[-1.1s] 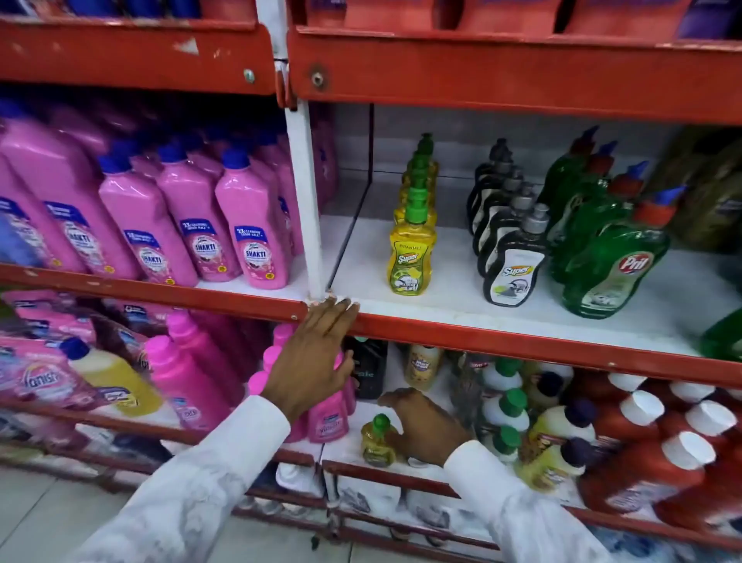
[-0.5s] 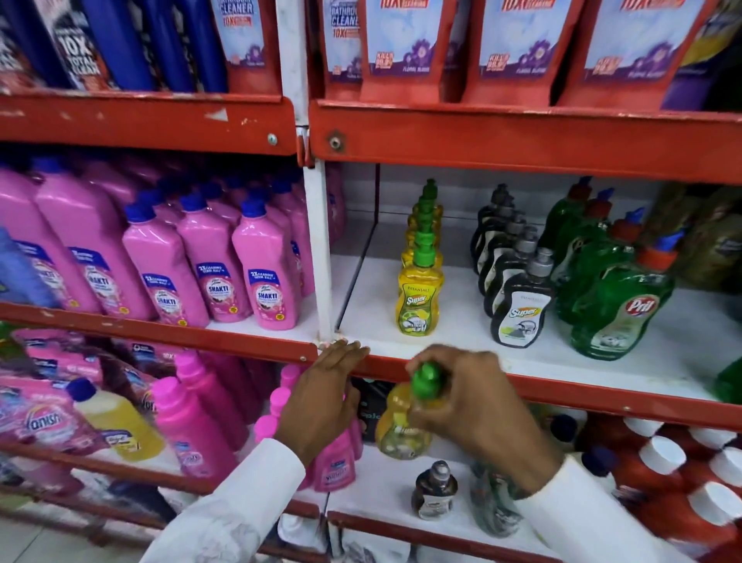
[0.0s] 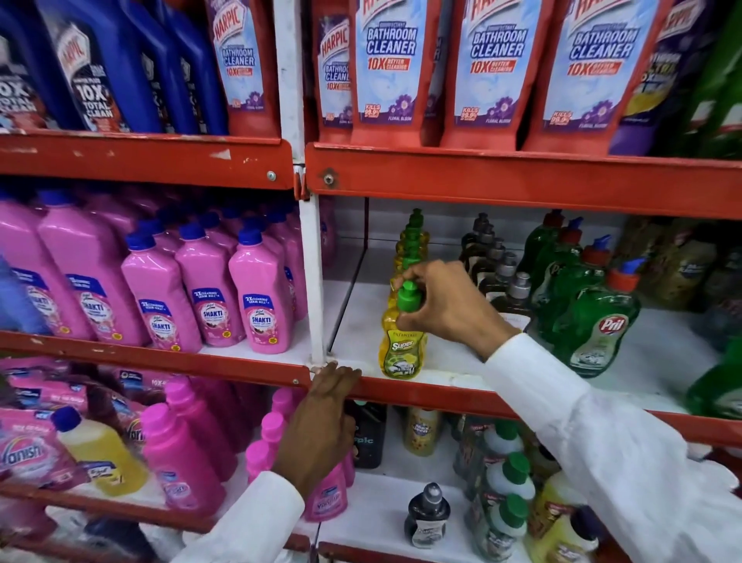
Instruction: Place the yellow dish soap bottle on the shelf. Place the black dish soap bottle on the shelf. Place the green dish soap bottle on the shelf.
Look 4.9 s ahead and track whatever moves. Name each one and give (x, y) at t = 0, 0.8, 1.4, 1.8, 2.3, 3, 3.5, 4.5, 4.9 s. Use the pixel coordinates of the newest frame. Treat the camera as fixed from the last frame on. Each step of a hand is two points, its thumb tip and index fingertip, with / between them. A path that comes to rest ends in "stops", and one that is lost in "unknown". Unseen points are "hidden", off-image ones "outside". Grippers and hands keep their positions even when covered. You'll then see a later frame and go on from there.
black dish soap bottle: (428, 518) (428, 518) (452, 483) (552, 377) (517, 353) stops
green Pril dish soap bottle: (720, 389) (720, 389) (720, 389) (720, 389) (720, 389) outside (706, 349) (618, 347) (614, 349)
left hand: (340, 416)/(356, 370) (381, 430)/(379, 377) (439, 422)/(439, 385) (459, 437)/(462, 385) (476, 438)/(463, 389) (499, 440)/(480, 394) (504, 440)/(482, 395) (593, 387)/(578, 355) (592, 383)/(574, 353)
right hand: (395, 326)/(398, 293) (435, 481)/(433, 456) (451, 489)/(457, 472) (553, 361)/(564, 332) (509, 330)/(519, 309) (703, 367)/outside (646, 351)/(708, 350) (625, 388)/(619, 361) (632, 387)/(626, 365)

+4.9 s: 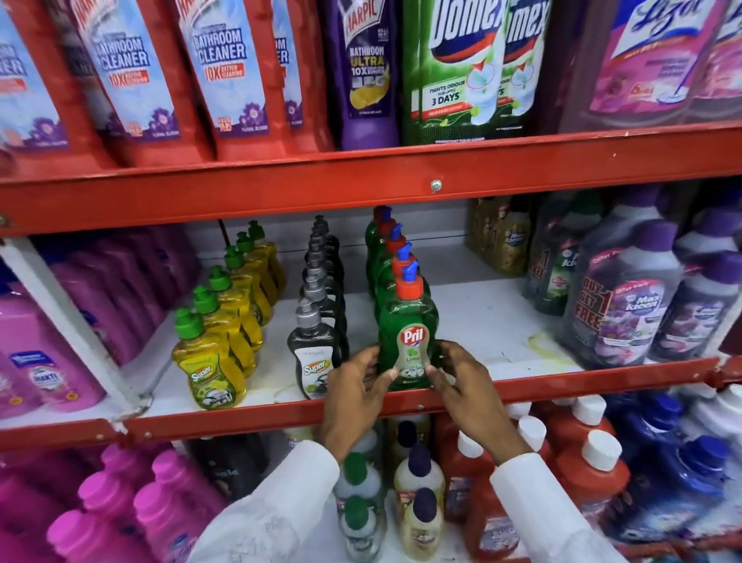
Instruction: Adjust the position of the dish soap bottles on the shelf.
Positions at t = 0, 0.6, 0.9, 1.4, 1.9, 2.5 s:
left hand: (394, 371)/(383, 343) (287, 383)/(281, 357) (306, 386)/(303, 357) (305, 382)/(303, 353) (181, 391)/(175, 371) (196, 397)/(194, 369)
right hand: (429, 367)/(429, 345) (353, 384)/(355, 354) (334, 380)/(337, 355) (334, 381)/(341, 356) (229, 397)/(230, 362) (227, 396)/(230, 376)

